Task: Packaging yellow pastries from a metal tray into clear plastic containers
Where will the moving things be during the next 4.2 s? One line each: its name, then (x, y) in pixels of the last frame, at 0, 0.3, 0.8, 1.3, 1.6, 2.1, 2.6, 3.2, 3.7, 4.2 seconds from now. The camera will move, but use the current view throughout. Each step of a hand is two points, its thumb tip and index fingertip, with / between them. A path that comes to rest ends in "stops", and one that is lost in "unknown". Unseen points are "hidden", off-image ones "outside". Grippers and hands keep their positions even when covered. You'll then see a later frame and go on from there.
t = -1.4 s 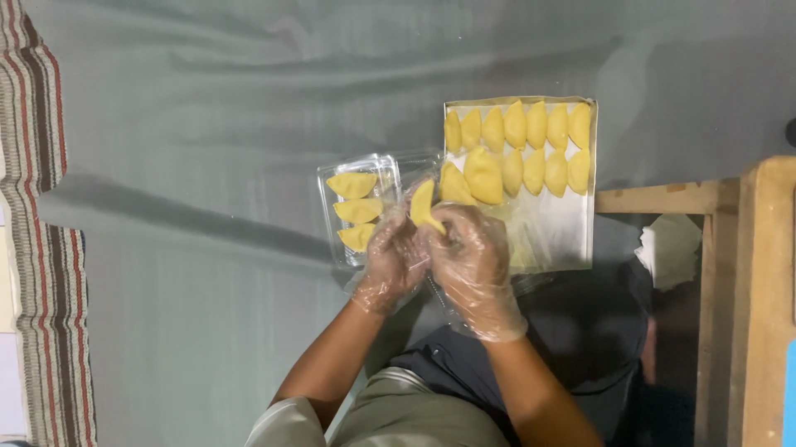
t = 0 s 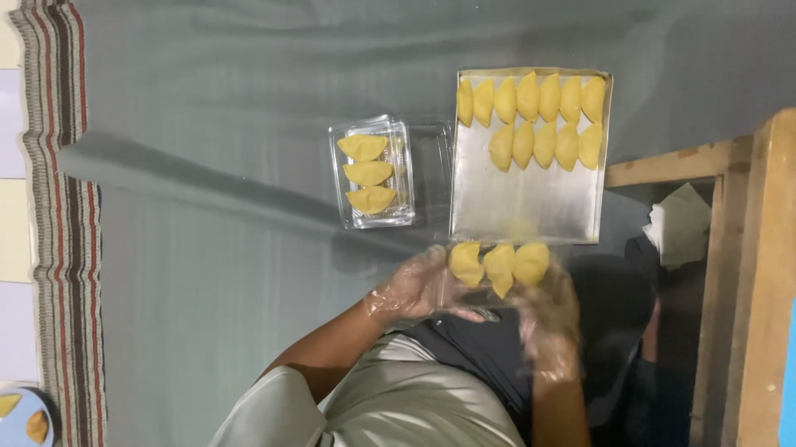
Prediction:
yellow crescent pastry: (466, 263) (462, 263) (429, 221) (412, 207) (438, 234) (351, 259) (368, 264) (315, 296) (329, 288) (305, 204)
clear plastic container of pastries: (495, 273) (489, 269) (452, 226) (434, 210) (465, 226) (369, 252) (384, 257) (328, 272) (329, 260) (293, 179)
clear plastic container of pastries: (371, 174) (371, 174) (371, 174) (368, 168) (371, 170) (367, 172) (357, 173) (341, 278) (342, 264) (308, 188)
left hand: (443, 249)/(464, 247) (393, 230)/(397, 215) (356, 189)/(346, 169) (348, 188)/(343, 161) (346, 191)/(333, 162) (341, 165)/(347, 162) (348, 184)/(342, 174) (313, 269)/(308, 253) (319, 263)/(321, 244) (299, 197)/(297, 186)
right hand: (507, 275)/(523, 247) (525, 272)/(530, 254) (484, 226)/(485, 214) (467, 212)/(474, 207) (488, 215)/(486, 199) (406, 224)/(394, 202) (417, 246)/(421, 226) (357, 264)/(366, 237) (360, 239)/(362, 223) (434, 250)/(435, 236)

